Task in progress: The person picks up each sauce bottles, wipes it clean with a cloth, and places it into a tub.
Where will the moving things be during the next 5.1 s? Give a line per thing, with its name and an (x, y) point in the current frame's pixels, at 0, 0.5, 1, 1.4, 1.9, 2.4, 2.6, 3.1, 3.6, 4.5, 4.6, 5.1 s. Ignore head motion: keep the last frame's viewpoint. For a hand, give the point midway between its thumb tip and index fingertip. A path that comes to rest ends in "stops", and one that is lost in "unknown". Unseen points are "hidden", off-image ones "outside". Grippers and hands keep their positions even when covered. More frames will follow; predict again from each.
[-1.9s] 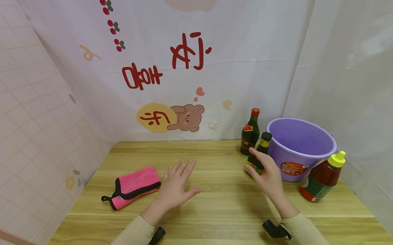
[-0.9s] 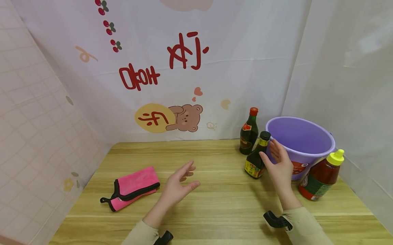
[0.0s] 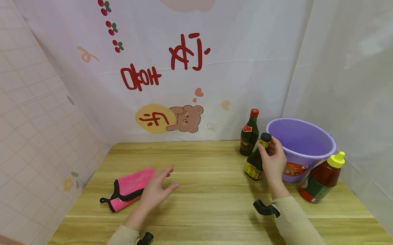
small dark sauce bottle with black cap: (257, 159) (257, 159) (248, 161) (232, 160) (220, 161) (213, 165) stops
pink cloth with black trim: (132, 186) (132, 186) (132, 186) (132, 186) (132, 186) (132, 186) (132, 186) (144, 185) (143, 185) (138, 189) (138, 188) (148, 179)
left hand: (177, 176) (164, 176) (151, 177) (147, 181) (149, 184) (151, 188) (152, 189) (153, 192) (151, 191) (150, 186) (151, 185) (159, 174)
right hand: (266, 141) (265, 141) (254, 141) (238, 141) (221, 143) (213, 146) stops

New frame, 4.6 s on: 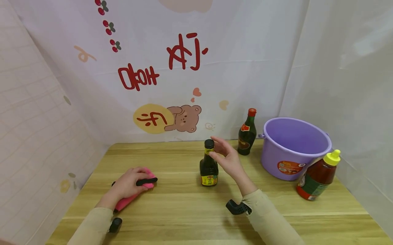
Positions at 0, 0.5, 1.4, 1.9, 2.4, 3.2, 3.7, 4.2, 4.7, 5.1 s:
pink cloth with black trim: (138, 186) (147, 177) (179, 163) (193, 160) (197, 161) (195, 169) (192, 173) (190, 177) (191, 182) (192, 182)
left hand: (149, 185) (157, 173) (188, 160) (201, 157) (205, 160) (204, 169) (201, 174) (199, 179) (200, 186) (201, 188)

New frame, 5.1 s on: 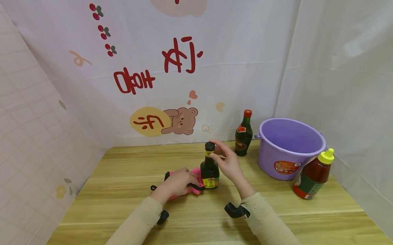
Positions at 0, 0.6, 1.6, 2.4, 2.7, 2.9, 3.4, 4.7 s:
pink cloth with black trim: (189, 184) (185, 178) (194, 161) (192, 172) (190, 175) (189, 178) (189, 185) (182, 178)
left hand: (198, 190) (193, 180) (202, 161) (201, 174) (200, 178) (198, 180) (199, 192) (190, 179)

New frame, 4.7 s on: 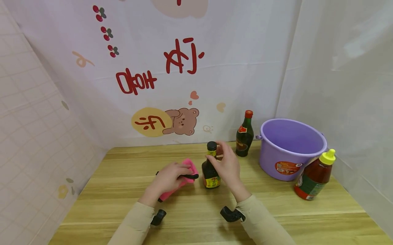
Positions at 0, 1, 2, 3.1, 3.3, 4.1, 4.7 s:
pink cloth with black trim: (183, 178) (191, 157) (193, 167) (187, 177) (188, 179) (187, 183) (183, 175)
left hand: (192, 180) (199, 157) (201, 168) (196, 179) (197, 182) (198, 187) (192, 178)

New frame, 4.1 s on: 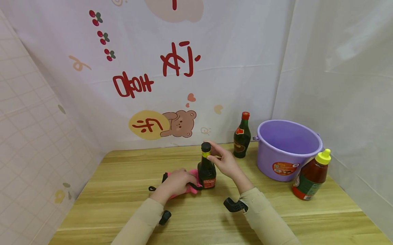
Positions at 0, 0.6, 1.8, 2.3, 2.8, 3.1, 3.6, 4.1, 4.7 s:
pink cloth with black trim: (185, 185) (181, 178) (191, 162) (192, 169) (189, 174) (187, 178) (186, 184) stops
left hand: (196, 189) (190, 180) (198, 162) (199, 170) (197, 175) (196, 180) (196, 186) (197, 190) (196, 189)

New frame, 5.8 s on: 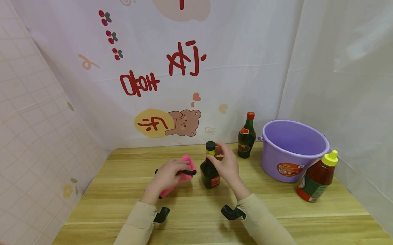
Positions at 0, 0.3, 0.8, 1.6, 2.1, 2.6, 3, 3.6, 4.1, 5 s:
pink cloth with black trim: (182, 174) (181, 171) (189, 160) (192, 167) (190, 172) (187, 179) (186, 183) (186, 185) (182, 169) (191, 160)
left hand: (189, 175) (189, 170) (197, 159) (201, 167) (197, 173) (196, 180) (198, 187) (194, 186) (191, 169) (199, 160)

